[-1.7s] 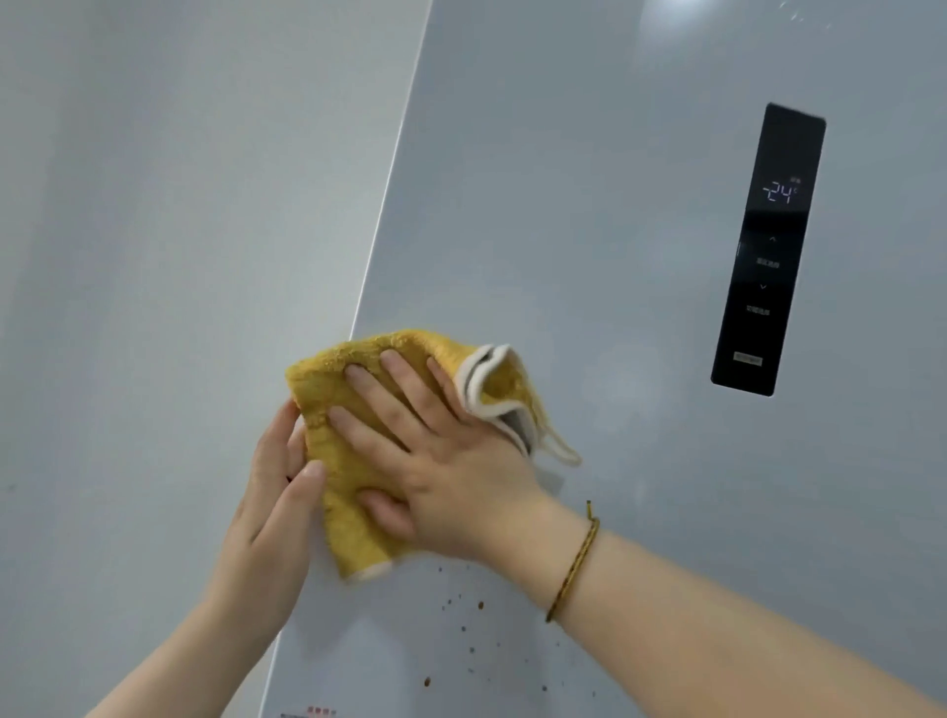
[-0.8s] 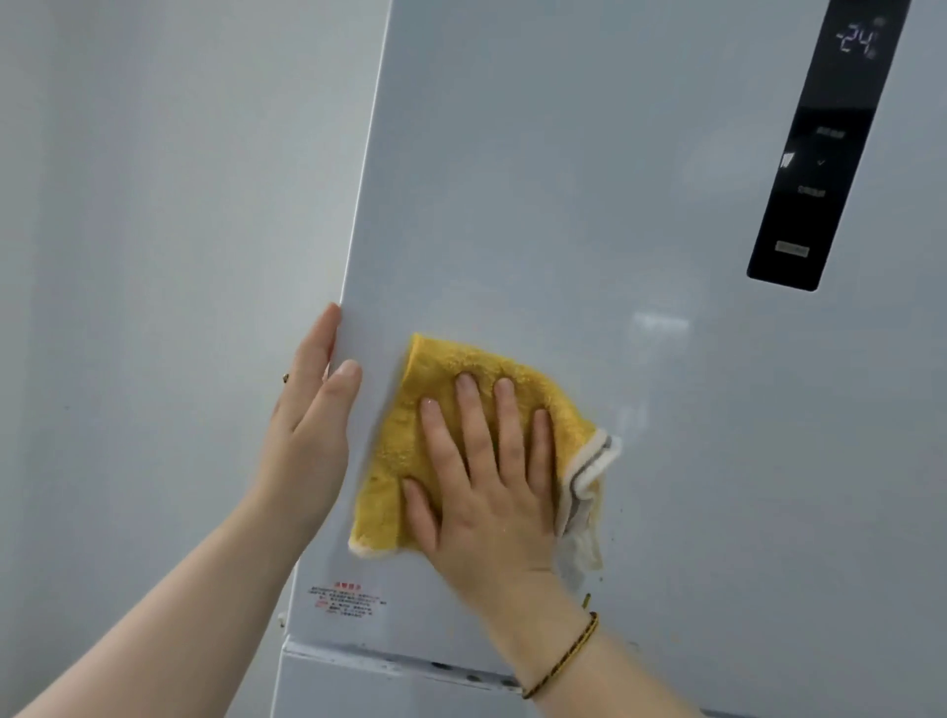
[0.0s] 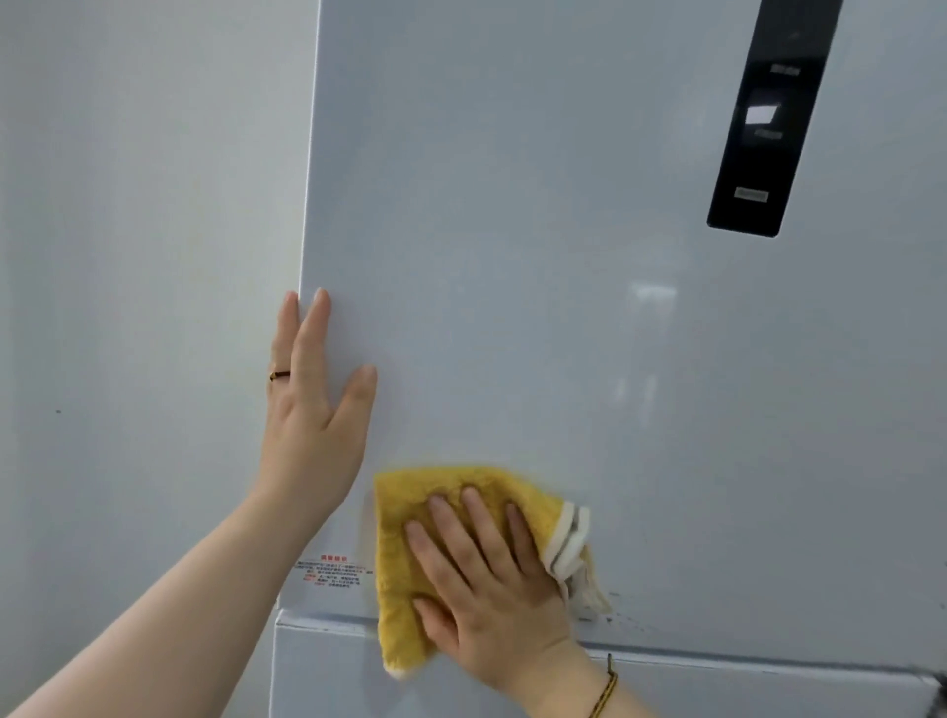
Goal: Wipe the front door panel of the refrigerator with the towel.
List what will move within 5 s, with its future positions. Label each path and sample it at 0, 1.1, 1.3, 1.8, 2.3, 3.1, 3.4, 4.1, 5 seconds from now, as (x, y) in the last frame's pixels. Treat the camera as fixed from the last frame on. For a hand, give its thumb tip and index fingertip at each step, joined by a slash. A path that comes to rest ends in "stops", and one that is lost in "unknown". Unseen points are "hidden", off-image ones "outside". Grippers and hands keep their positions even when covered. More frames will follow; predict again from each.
yellow towel with white trim: (471, 551) (720, 464) (632, 613) (775, 483) (823, 431) outside outside (888, 603) (580, 467)
left hand: (358, 360)/(321, 278) (470, 439)/(427, 379) (479, 441)/(434, 380) (648, 415)/(608, 363) (641, 415)/(602, 365) (780, 456)/(768, 408) (767, 457)/(763, 408) (748, 471)/(736, 419) (386, 504)/(317, 441)
right hand: (416, 571)/(410, 501) (653, 475)/(679, 407) (583, 625)/(571, 560) (700, 502)/(704, 428) (745, 443)/(762, 371) outside (919, 569)/outside (799, 596)/(839, 532) (511, 479)/(539, 405)

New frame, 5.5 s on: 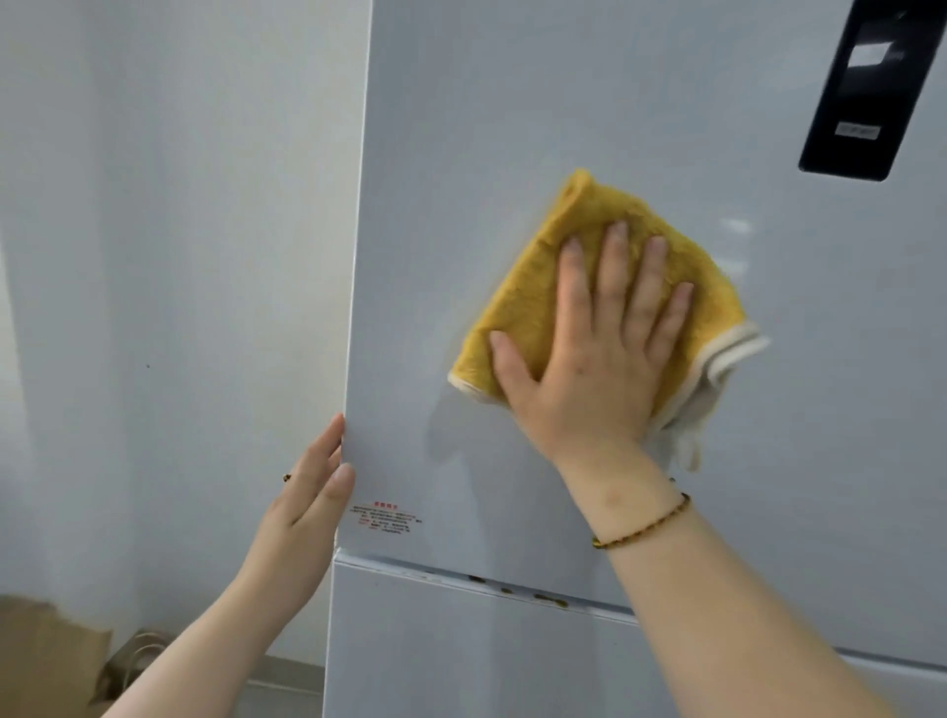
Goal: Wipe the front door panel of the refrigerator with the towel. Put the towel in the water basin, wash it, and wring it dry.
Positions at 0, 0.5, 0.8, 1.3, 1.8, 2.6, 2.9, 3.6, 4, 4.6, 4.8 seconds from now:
yellow towel with white trim: (599, 308) (468, 509) (731, 587) (477, 534) (619, 571) outside outside hidden hidden hidden hidden
left hand: (361, 452)/(357, 405) (300, 437)/(357, 426) (329, 469)/(374, 439) (348, 456)/(371, 432) (374, 490)/(337, 448) outside/(590, 610) outside unknown
right hand: (497, 320)/(580, 236) (419, 541)/(410, 469) (640, 603)/(646, 539) (417, 553)/(422, 493) (583, 585)/(561, 539) outside/(676, 687) outside unknown

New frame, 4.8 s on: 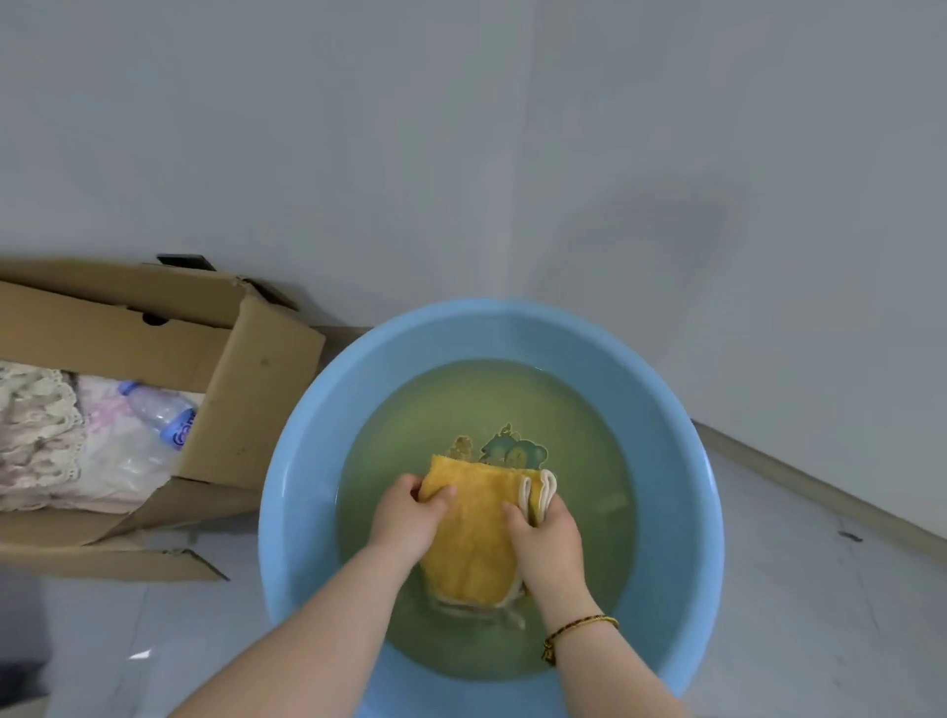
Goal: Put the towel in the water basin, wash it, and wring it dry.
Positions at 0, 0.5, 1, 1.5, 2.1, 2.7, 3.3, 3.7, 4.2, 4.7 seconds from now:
yellow towel with white trim: (478, 533) (469, 525) (494, 490) (480, 532) (486, 499) (506, 458) (491, 438) (481, 462) (459, 521) (498, 500)
left hand: (452, 481)/(428, 475) (447, 447)/(432, 451) (467, 417)/(492, 462) (478, 481)/(459, 478) (492, 466)/(493, 468) (464, 354)/(517, 399) (496, 359)/(492, 374) (431, 324)/(489, 417) (505, 574)/(520, 525) (460, 449)/(492, 430)
right hand: (505, 499)/(511, 498) (495, 499)/(489, 496) (505, 448)/(491, 464) (496, 501)/(505, 493) (491, 504)/(495, 481) (460, 499)/(499, 430) (508, 490)/(523, 435) (470, 545)/(479, 526) (539, 467)/(516, 457) (507, 550)/(511, 551)

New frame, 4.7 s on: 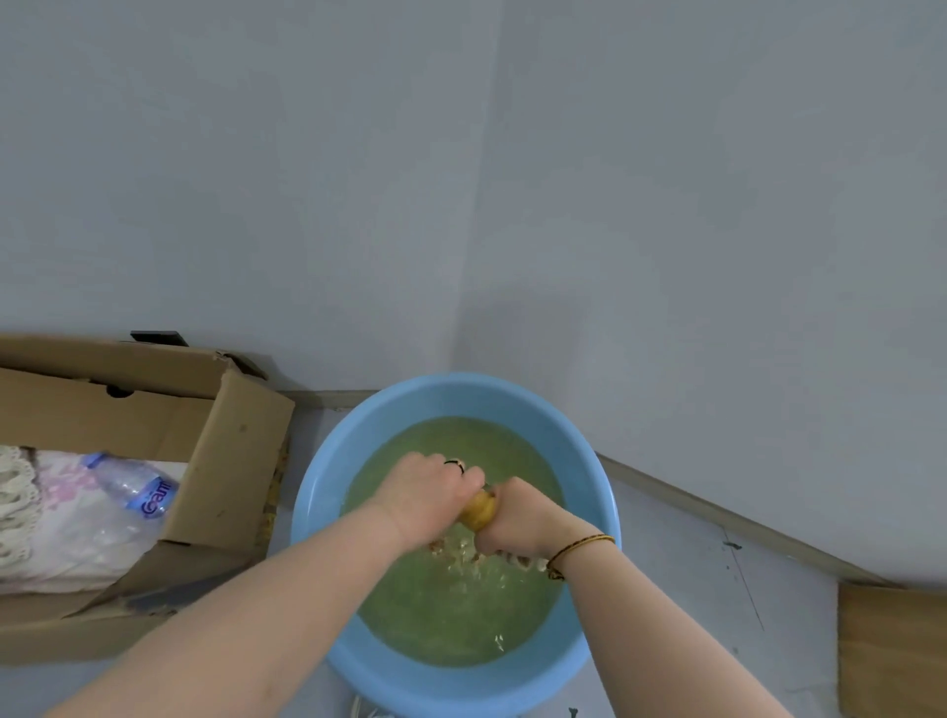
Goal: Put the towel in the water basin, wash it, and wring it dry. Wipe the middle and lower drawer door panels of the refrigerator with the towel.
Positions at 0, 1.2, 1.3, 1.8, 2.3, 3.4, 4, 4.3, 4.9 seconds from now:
yellow towel with white trim: (476, 509) (476, 468) (482, 459) (524, 434) (694, 519) hidden hidden hidden hidden
left hand: (450, 479)/(467, 467) (486, 391)/(467, 409) (494, 384)/(478, 398) (499, 390)/(514, 387) (749, 487)/(731, 469) unknown
right hand: (484, 540)/(488, 537) (459, 520)/(476, 506) (457, 516)/(484, 502) (497, 481)/(510, 473) (724, 485)/(766, 474) unknown

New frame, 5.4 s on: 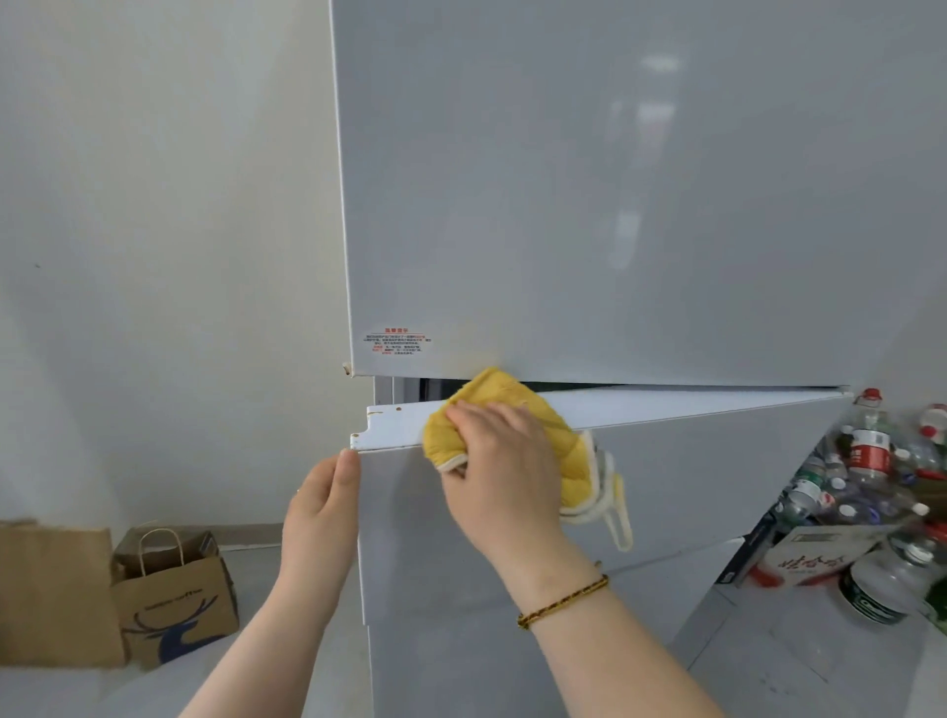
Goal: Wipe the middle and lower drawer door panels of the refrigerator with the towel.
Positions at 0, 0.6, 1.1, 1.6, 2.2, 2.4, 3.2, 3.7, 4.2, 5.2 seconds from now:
yellow towel with white trim: (515, 441) (445, 441) (465, 443) (438, 455) (502, 447) (665, 431) (763, 421) (748, 430) (531, 432) (491, 427)
gray middle refrigerator door: (592, 503) (603, 519) (605, 517) (608, 520) (615, 517) (599, 516) (571, 506) (569, 500) (582, 486) (586, 475)
left hand: (344, 444)/(372, 470) (354, 465)/(369, 493) (367, 463)/(376, 490) (363, 493)/(382, 489) (354, 489)/(379, 478) (360, 471)/(374, 446) (366, 434)/(372, 410) (365, 424)/(366, 402) (358, 405)/(358, 381) (351, 393)/(363, 367)
right hand: (440, 473)/(439, 433) (354, 433)/(350, 416) (373, 457)/(358, 408) (364, 499)/(345, 465) (445, 484)/(414, 437) (598, 432)/(584, 403) (722, 416)/(715, 402) (706, 412)/(704, 401) (478, 431)/(481, 388) (444, 433)/(432, 399)

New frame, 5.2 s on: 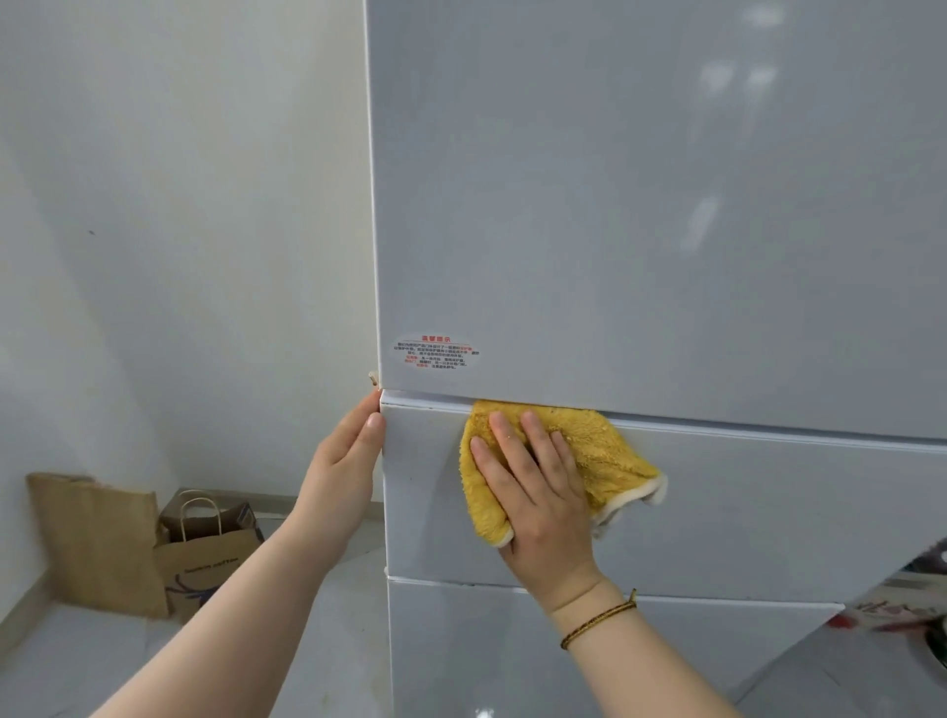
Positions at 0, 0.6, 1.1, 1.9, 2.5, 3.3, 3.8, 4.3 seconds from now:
yellow towel with white trim: (550, 466) (567, 451) (529, 424) (458, 477) (537, 478) (648, 405) (704, 418) (753, 500)
left hand: (379, 407)/(397, 375) (364, 396)/(398, 371) (353, 391)/(401, 384) (364, 401)/(393, 382) (465, 455)/(417, 385) (464, 464)/(421, 400) (585, 489)/(530, 429) (645, 500)/(597, 439)
right hand: (489, 468)/(478, 423) (525, 460)/(513, 406) (469, 430)/(476, 373) (424, 494)/(394, 459) (512, 493)/(469, 466) (589, 418)/(583, 360) (662, 436)/(638, 396) (727, 517)/(696, 486)

